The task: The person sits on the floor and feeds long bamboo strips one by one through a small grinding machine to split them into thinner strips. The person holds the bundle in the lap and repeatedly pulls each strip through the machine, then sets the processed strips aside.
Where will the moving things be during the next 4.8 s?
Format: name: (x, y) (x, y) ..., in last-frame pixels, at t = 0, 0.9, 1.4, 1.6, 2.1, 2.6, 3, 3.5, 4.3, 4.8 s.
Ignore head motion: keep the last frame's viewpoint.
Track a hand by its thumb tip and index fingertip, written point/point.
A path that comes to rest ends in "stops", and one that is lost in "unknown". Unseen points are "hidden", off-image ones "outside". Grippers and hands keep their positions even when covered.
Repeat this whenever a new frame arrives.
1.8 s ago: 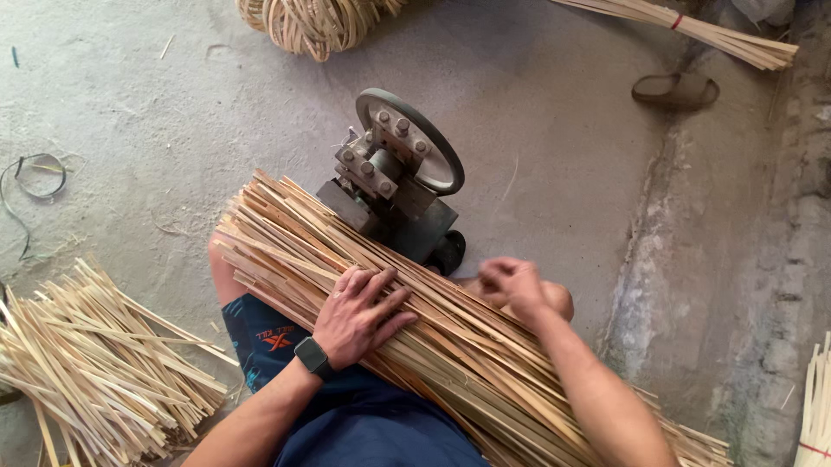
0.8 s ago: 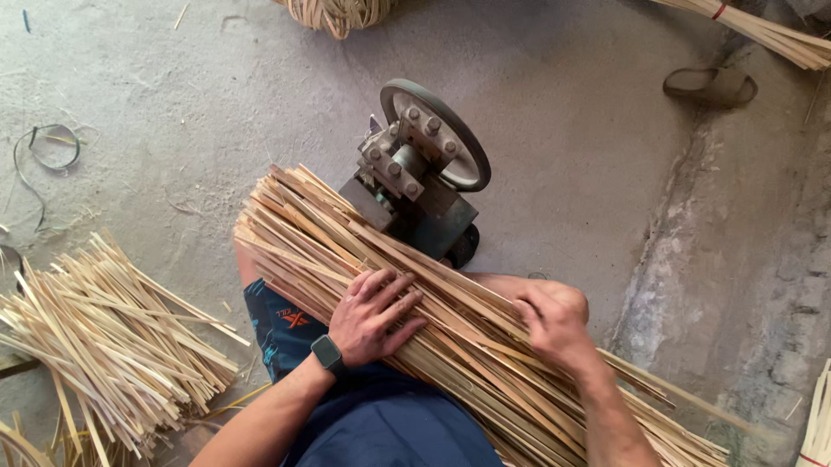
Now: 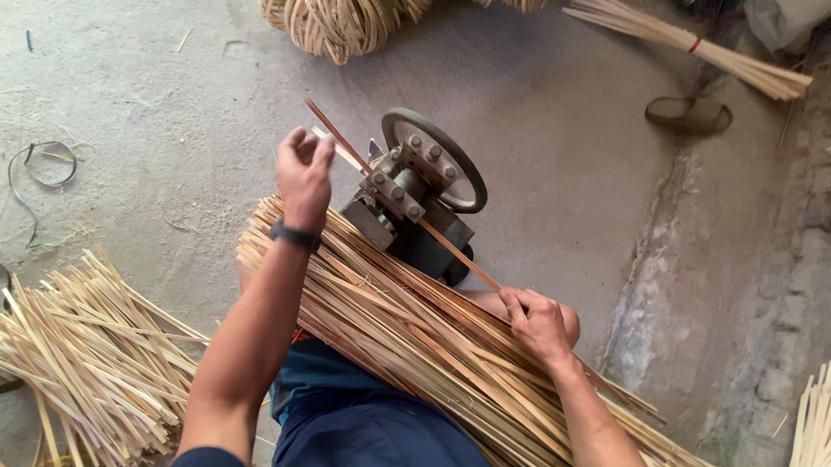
long bamboo strip: (474, 269) (271, 84) (295, 93) (279, 109) hidden hidden hidden hidden hidden hidden
long bamboo strip: hidden hidden (563, 323) (556, 325) (451, 242) (317, 105) hidden hidden hidden hidden
long bamboo strip: hidden hidden hidden hidden hidden hidden (569, 332) (475, 263) (298, 106) hidden
long bamboo strip: hidden hidden hidden hidden hidden hidden hidden hidden (573, 347) (502, 291)
bunch of thin split bamboo strips: hidden hidden hidden hidden (307, 117) (307, 117) (268, 126) (298, 116) (286, 109) (285, 115)
left hand: (328, 138)/(304, 128) (313, 116)/(317, 105) (299, 116)/(315, 113) (303, 112)/(314, 120) (347, 128)/(350, 126) (342, 125)/(347, 123) (284, 119)/(297, 116) (338, 126)/(334, 126) (312, 117)/(324, 122) (317, 119)/(318, 126)
right hand: (502, 293)/(500, 289) (497, 331)/(497, 319) (585, 340)/(584, 336) (564, 331)/(563, 330) (527, 313)/(526, 309) (496, 338)/(497, 330) (585, 343)/(579, 342) (520, 304)/(514, 300) (566, 345)/(564, 340) (514, 302)/(515, 297)

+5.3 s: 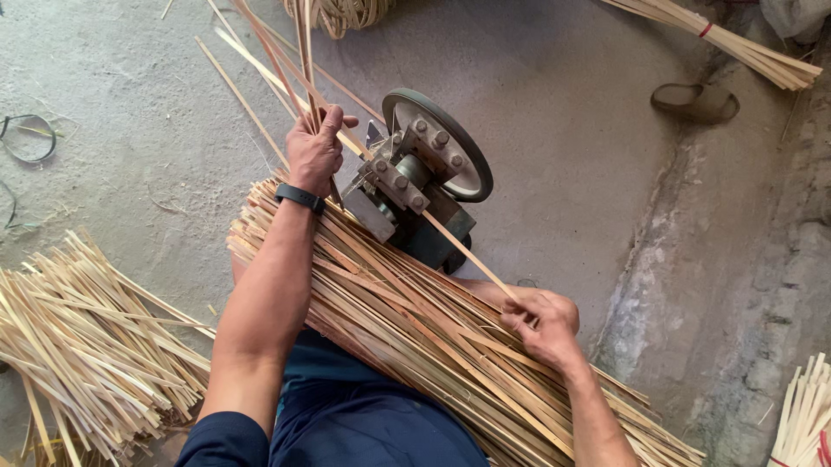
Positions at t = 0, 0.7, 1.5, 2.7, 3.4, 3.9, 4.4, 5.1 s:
long bamboo strip: hidden (587, 335) (364, 143) hidden hidden hidden hidden hidden
long bamboo strip: hidden hidden hidden (604, 368) (447, 228) (318, 89) hidden hidden
long bamboo strip: hidden hidden hidden hidden hidden hidden (598, 354) (439, 222)
bunch of thin split bamboo strips: (299, 97) (255, 97) (302, 102) (271, 105) (303, 103) (311, 104) (259, 101) (297, 101)
left hand: (335, 106)/(336, 114) (270, 97)/(287, 100) (333, 103)/(328, 98) (304, 109)/(310, 115) (340, 110)/(335, 106) (339, 102)/(345, 114) (276, 95)/(296, 102) (330, 102)/(332, 104)
right hand: (503, 317)/(505, 308) (570, 326)/(568, 320) (481, 311)/(486, 295) (591, 355)/(587, 350) (528, 314)/(532, 302) (504, 316)/(507, 308) (582, 347)/(579, 342) (522, 312)/(521, 302)

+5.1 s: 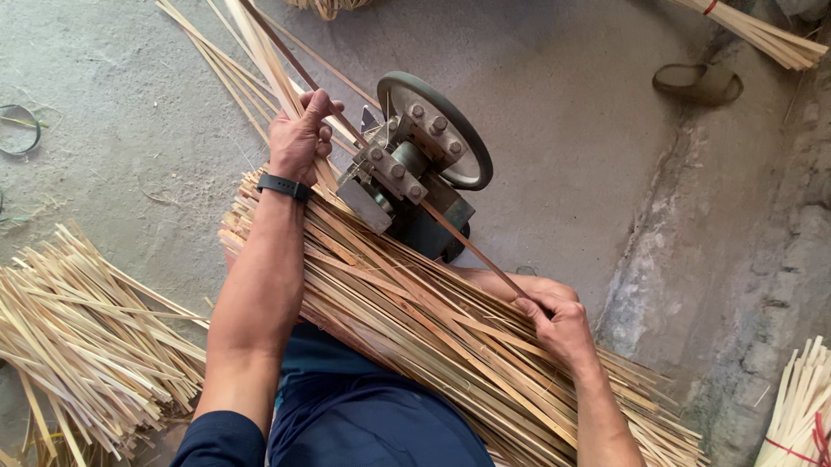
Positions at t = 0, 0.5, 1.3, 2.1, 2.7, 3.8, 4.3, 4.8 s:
long bamboo strip: (435, 214) (300, 75) hidden hidden hidden hidden hidden hidden
long bamboo strip: hidden (565, 329) (459, 236) (302, 77) hidden hidden hidden hidden
long bamboo strip: hidden hidden hidden hidden (612, 326) (346, 126) (286, 68) hidden
bunch of thin split bamboo strips: (286, 91) (287, 89) (280, 90) (289, 90) (229, 88) (295, 87) (282, 86) (236, 76)
left hand: (320, 92)/(322, 94) (319, 87)/(322, 91) (318, 94)/(317, 91) (319, 82)/(323, 85) (251, 85)/(264, 88) (325, 93)/(327, 95) (307, 81)/(314, 88) (264, 82)/(282, 71)
right hand: (520, 303)/(519, 293) (555, 329)/(553, 322) (545, 318)/(545, 311) (502, 304)/(507, 288) (598, 325)/(600, 314) (505, 307)/(505, 297) (512, 309)/(512, 293) (521, 319)/(517, 304)

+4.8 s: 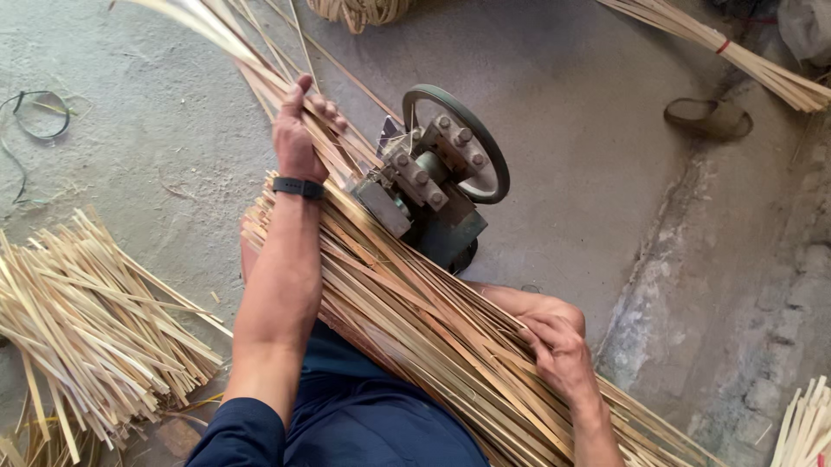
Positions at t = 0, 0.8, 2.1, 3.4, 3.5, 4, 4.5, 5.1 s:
long bamboo strip: hidden (552, 319) (321, 92) hidden hidden hidden hidden hidden
long bamboo strip: hidden hidden hidden hidden hidden (614, 380) (577, 347) (462, 239)
bunch of thin split bamboo strips: (266, 78) (270, 85) (302, 92) (313, 91) (313, 91) (258, 88) (286, 89) (308, 91)
left hand: (292, 86)/(310, 77) (296, 84)/(309, 89) (327, 88)/(331, 95) (341, 97)/(341, 95) (340, 96)/(341, 96) (285, 84)/(294, 101) (320, 90)/(316, 87) (346, 98)/(328, 80)
right hand: (524, 333)/(521, 319) (560, 326)/(560, 321) (522, 337)/(524, 333) (508, 327)/(507, 319) (510, 330)/(509, 324) (587, 369)/(584, 362) (595, 362)/(597, 355) (525, 320)/(528, 311)

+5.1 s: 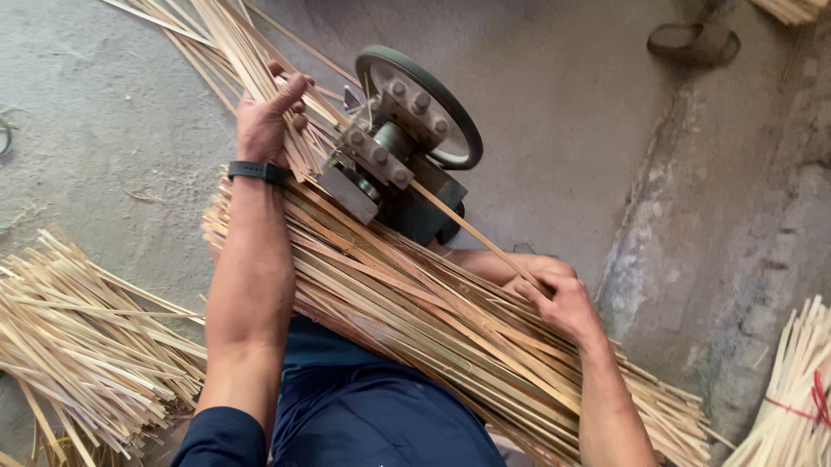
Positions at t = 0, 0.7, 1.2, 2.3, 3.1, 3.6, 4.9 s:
long bamboo strip: hidden hidden (524, 299) (426, 202) hidden hidden hidden
bunch of thin split bamboo strips: (257, 75) (250, 82) (220, 81) (247, 76) (225, 72) (233, 80) (236, 71)
left hand: (298, 78)/(278, 61) (278, 73)/(273, 60) (254, 82)/(255, 86) (295, 82)/(280, 73) (247, 59)/(259, 64) (269, 79)/(264, 77) (261, 63)/(267, 61)
right hand: (520, 287)/(523, 276) (534, 300)/(531, 291) (519, 303)/(514, 300) (528, 281)/(530, 279) (568, 308)/(566, 305) (585, 314)/(583, 306) (601, 324)/(598, 323)

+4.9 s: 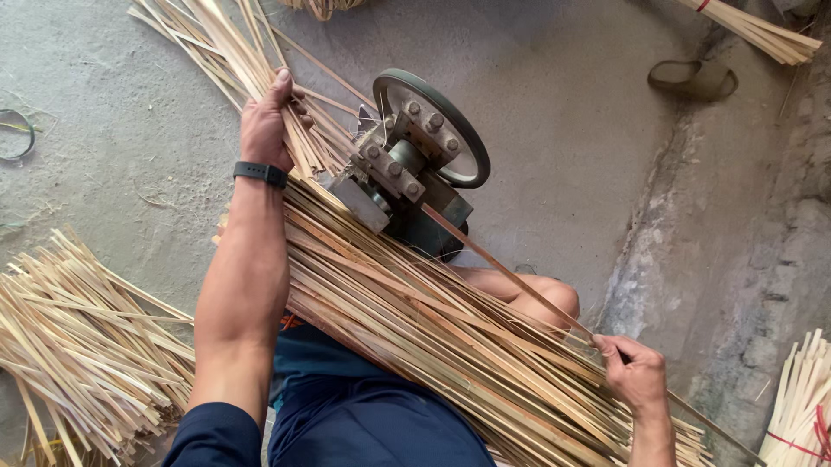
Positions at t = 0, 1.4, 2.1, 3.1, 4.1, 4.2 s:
long bamboo strip: hidden (575, 338) (498, 274) hidden hidden hidden
bunch of thin split bamboo strips: (257, 80) (253, 83) (265, 88) (225, 74) (155, 278) (158, 281)
left hand: (281, 74)/(287, 73) (278, 77)/(282, 70) (305, 94)/(293, 85) (265, 68)/(261, 65) (235, 295)/(216, 308) (239, 299)/(216, 309)
right hand: (599, 338)/(595, 336) (582, 340)/(578, 341) (556, 326)/(555, 325) (497, 316)/(498, 306) (521, 305)/(523, 296) (520, 304)/(522, 295)

